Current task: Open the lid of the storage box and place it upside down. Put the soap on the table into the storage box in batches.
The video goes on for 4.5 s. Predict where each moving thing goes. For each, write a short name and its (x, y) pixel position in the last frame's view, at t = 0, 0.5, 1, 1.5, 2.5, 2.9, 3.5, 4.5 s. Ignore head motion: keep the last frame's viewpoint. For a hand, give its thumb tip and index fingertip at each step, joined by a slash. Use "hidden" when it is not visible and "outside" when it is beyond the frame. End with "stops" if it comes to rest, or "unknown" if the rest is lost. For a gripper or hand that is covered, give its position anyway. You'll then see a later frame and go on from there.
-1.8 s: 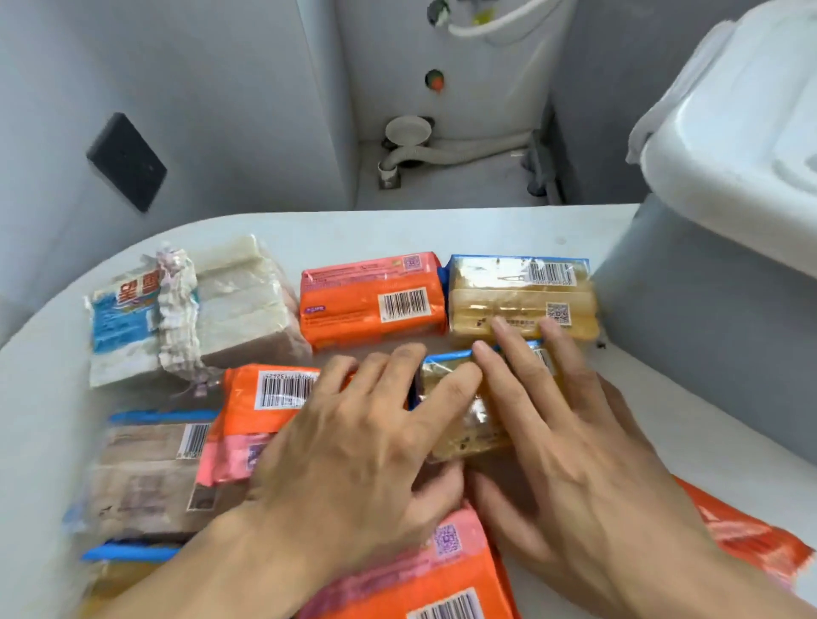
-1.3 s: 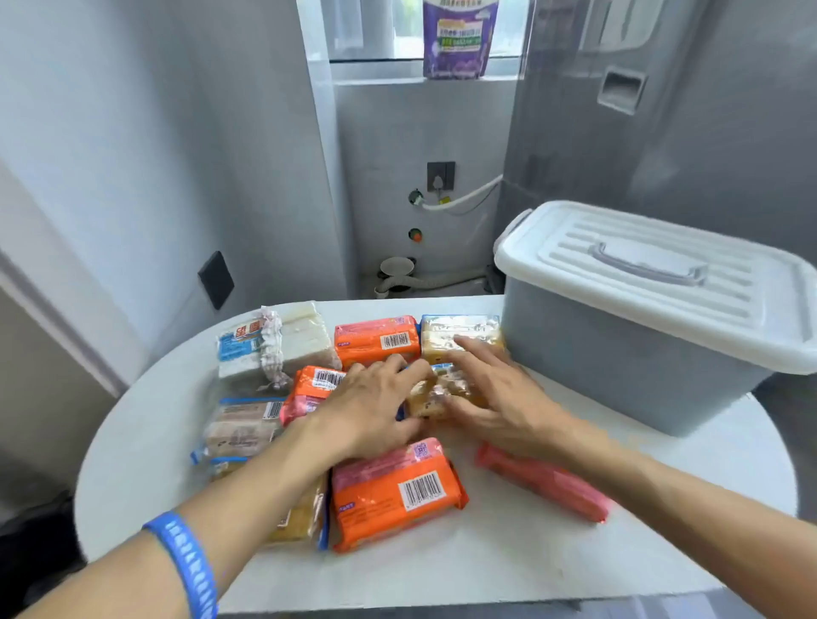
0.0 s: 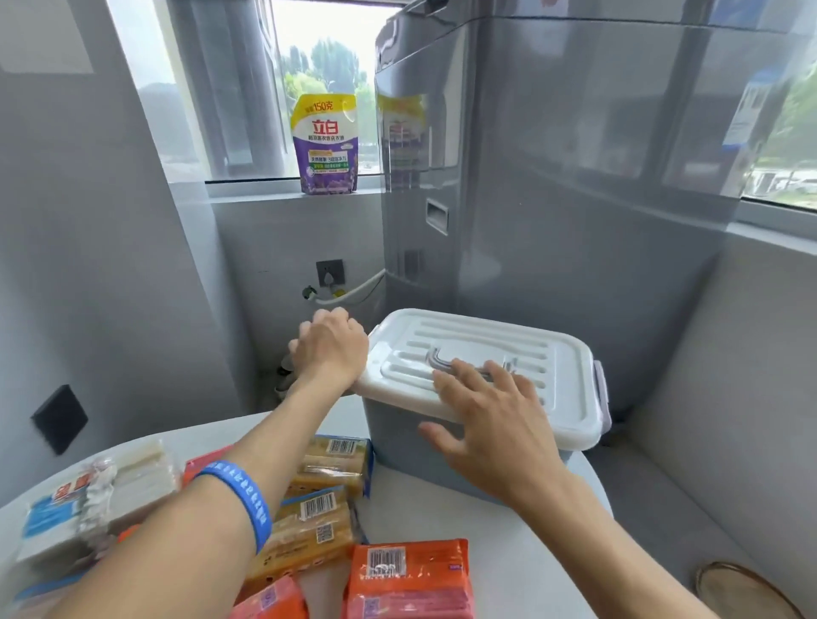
white box lid with handle: (479, 370) (468, 367) (477, 364) (554, 321) (503, 415) (476, 431) (464, 467) (464, 467)
blue plastic storage box: (428, 440) (428, 440) (428, 440) (428, 440) (279, 284) (405, 328) (490, 389) (471, 383)
yellow soap bar with blue edges: (332, 463) (332, 463) (332, 463) (332, 463) (332, 463) (332, 463) (332, 463) (349, 465)
left hand: (346, 324)/(345, 333) (472, 379)/(477, 359) (418, 343)/(388, 339) (485, 419)/(463, 360) (284, 331)/(283, 315) (395, 365)/(398, 349) (480, 396)/(478, 379) (350, 468)/(347, 433)
right hand: (431, 425)/(437, 391) (617, 392)/(614, 418) (563, 378)/(577, 398) (664, 359)/(684, 350) (579, 434)/(581, 433) (574, 418)/(578, 421) (628, 387)/(586, 404) (414, 616)/(411, 545)

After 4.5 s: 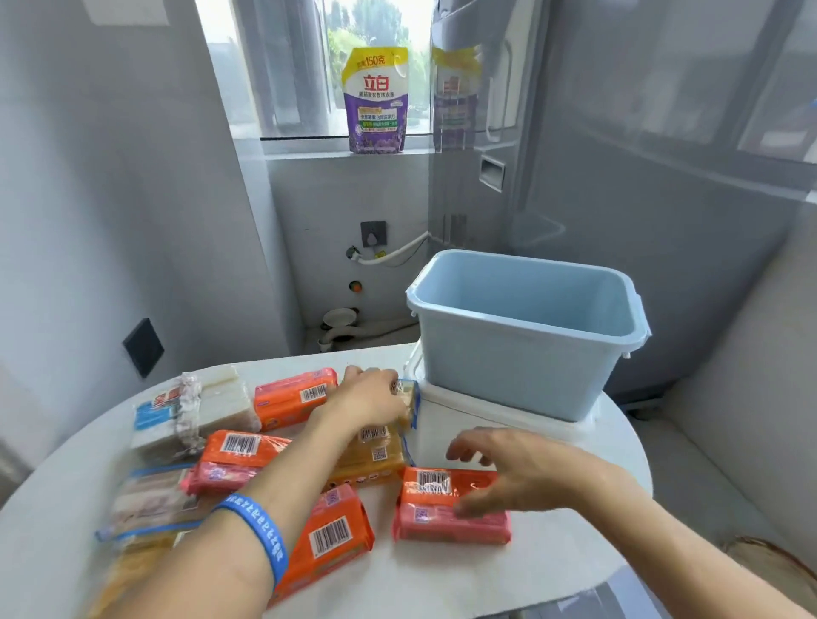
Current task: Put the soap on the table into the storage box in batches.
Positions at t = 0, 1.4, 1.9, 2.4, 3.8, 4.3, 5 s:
yellow soap bar with blue edges: (396, 402) (496, 287) (508, 298) (521, 308) (491, 304) (491, 313) hidden
yellow soap bar with blue edges: (370, 453) (370, 453) (370, 453) (370, 453) (370, 453) (370, 453) (353, 456)
orange wrapped soap bar: (452, 505) (556, 316) (548, 333) (538, 336) hidden hidden hidden
left hand: (399, 402)/(396, 373) (488, 315)/(468, 307) (465, 326)/(457, 308) (514, 346)/(510, 330) (464, 323)/(476, 308) (462, 355)/(460, 358) (323, 408)/(309, 362)
right hand: (458, 521)/(454, 469) (547, 312)/(558, 295) (548, 346)/(556, 346) (547, 342)/(544, 346) (542, 355)/(531, 355) (546, 369)/(535, 371) (354, 460)/(335, 404)

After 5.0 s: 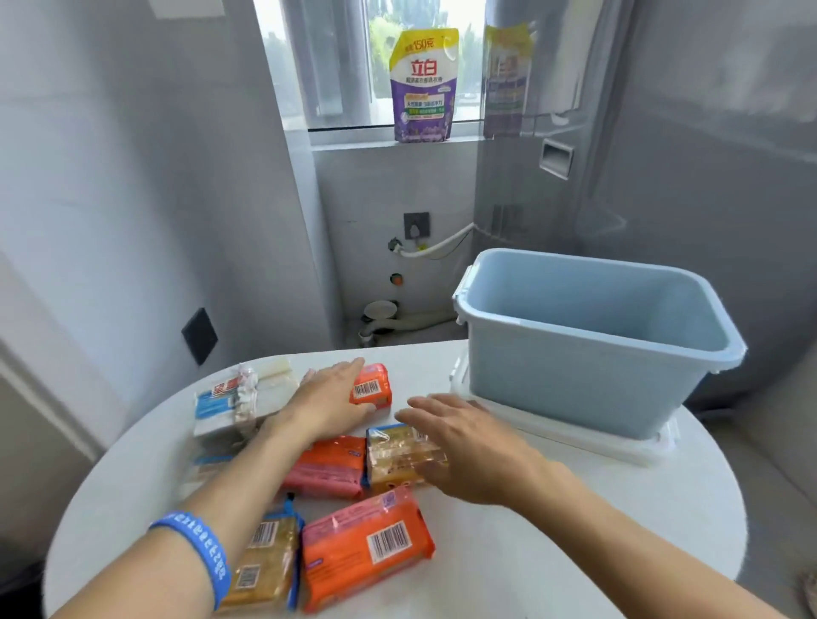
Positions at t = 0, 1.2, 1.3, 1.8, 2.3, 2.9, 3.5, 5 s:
orange wrapped soap bar: (361, 387) (518, 270) (520, 296) (527, 325) (527, 321) hidden hidden hidden
orange wrapped soap bar: (325, 465) hidden hidden hidden hidden (325, 473) (374, 383) (537, 309)
yellow soap bar with blue edges: (406, 456) (590, 297) (586, 314) (569, 333) (563, 337) hidden hidden hidden
orange wrapped soap bar: (366, 545) hidden hidden hidden hidden (352, 554) (465, 400) (560, 330)
left hand: (376, 404)/(361, 356) (538, 259)/(512, 250) (541, 295)/(514, 271) (513, 318)/(526, 310) (528, 315)/(534, 311) (314, 517)/(343, 432) (395, 373)/(408, 371) (515, 276)/(520, 271)
right hand: (412, 463)/(392, 402) (573, 283)/(595, 274) (571, 313)/(589, 293) (569, 345)/(586, 342) (578, 328)/(574, 319) (365, 596)/(342, 514) (447, 384)/(424, 390) (572, 295)/(551, 285)

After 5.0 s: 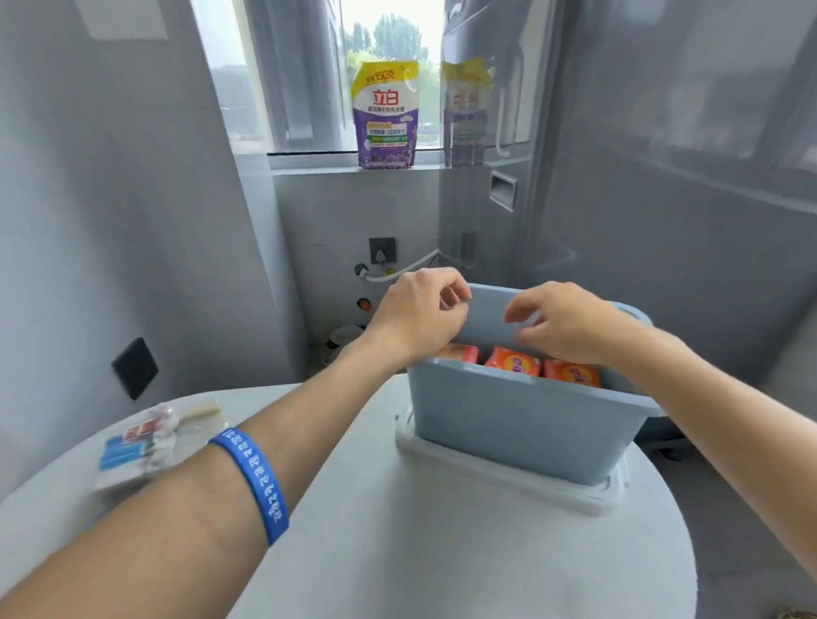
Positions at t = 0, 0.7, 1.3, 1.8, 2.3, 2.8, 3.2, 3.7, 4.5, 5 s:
white soap pack in clear wrap: (156, 444) (156, 444) (156, 444) (156, 444) (156, 444) (156, 444) (156, 444) (174, 450) (184, 454) (255, 364)
beige soap bar with blue edges: hidden (126, 557) (206, 423) (420, 300) (474, 347) (484, 348) (443, 356) stops
yellow soap bar with blue edges: hidden outside (347, 439) (569, 293) (568, 366) (557, 357) (566, 361) (577, 365) stops
left hand: (453, 312)/(459, 307) (146, 591)/(197, 505) (207, 381)/(261, 394) (435, 276)/(428, 270) (454, 326)/(483, 290) (490, 376)/(469, 386) (429, 346)/(433, 308) (139, 428)/(128, 408) (170, 402)/(190, 421) (219, 297)/(264, 318)
right hand: (513, 331)/(494, 320) outside/(94, 602) (377, 409)/(320, 434) (553, 234)/(565, 249) (560, 335)/(556, 315) (580, 381)/(571, 403) (468, 356)/(464, 341) (186, 487)/(190, 409) (193, 504)/(220, 413) (263, 411)/(312, 319)

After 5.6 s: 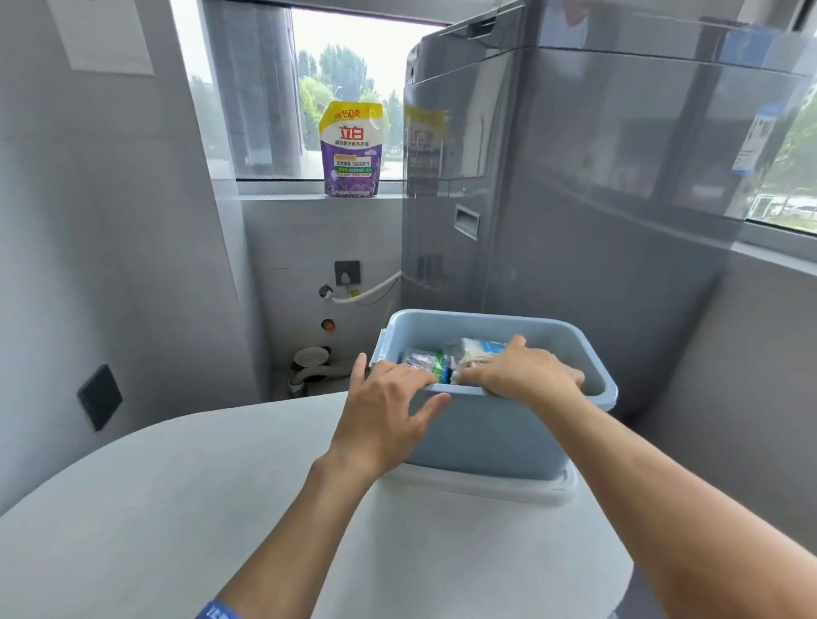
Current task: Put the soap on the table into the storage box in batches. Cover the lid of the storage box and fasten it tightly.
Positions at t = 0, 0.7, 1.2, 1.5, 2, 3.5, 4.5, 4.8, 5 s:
white box lid with handle: (479, 484) (479, 484) (479, 484) (479, 484) (484, 431) (316, 373) (322, 374) stops
blue plastic storage box: (492, 402) (474, 393) (331, 398) (306, 410) (305, 408) (320, 461) stops
white soap pack in clear wrap: (492, 360) (306, 380) (306, 380) (306, 380) (306, 380) hidden hidden hidden hidden
left hand: (444, 390)/(433, 379) (411, 429)/(417, 402) (244, 463)/(242, 435) (332, 436)/(321, 402) (376, 421)/(363, 402) (192, 394)/(186, 394) (194, 400)/(207, 401) (215, 410)/(205, 383) (233, 423)/(199, 375)
right hand: (459, 368)/(509, 354) (551, 446)/(554, 421) (400, 433)/(391, 415) (380, 417)/(360, 385) (453, 501)/(465, 450) (347, 377)/(334, 372) (415, 362)/(427, 381) (409, 371)/(410, 370) (397, 384)/(410, 360)

